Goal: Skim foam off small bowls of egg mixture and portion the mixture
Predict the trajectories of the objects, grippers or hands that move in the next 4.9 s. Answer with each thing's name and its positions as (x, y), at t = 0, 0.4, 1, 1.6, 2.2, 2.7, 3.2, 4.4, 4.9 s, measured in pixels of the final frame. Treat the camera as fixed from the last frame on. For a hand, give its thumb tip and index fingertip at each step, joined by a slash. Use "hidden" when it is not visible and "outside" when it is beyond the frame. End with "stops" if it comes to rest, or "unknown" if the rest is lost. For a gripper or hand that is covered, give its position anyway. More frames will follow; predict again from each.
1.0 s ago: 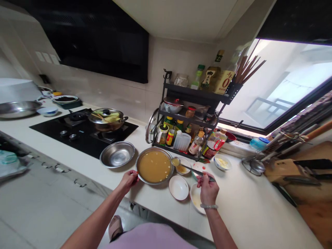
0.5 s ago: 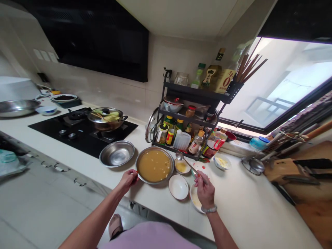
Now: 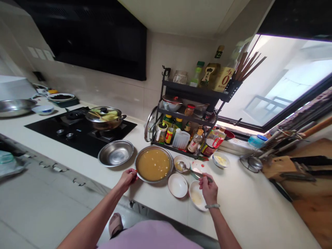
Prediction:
long-handled metal spoon: (193, 172) (193, 171) (185, 166) (191, 169) (194, 170) (182, 167) (192, 170) stops
left hand: (140, 170)/(135, 173) (139, 171)/(136, 173) (140, 170)/(136, 173) (140, 171)/(135, 173) (140, 170)/(136, 173) (140, 171)/(136, 173) (139, 170)/(136, 173) (179, 158)/(178, 155) (180, 160)/(179, 159)
right hand: (203, 175)/(202, 174) (207, 173)/(207, 174) (197, 172)/(194, 169) (199, 177)/(198, 174) (208, 172)/(208, 173) (194, 172)/(191, 169) (198, 178)/(196, 173) (197, 184)/(193, 176) (199, 185)/(194, 178)

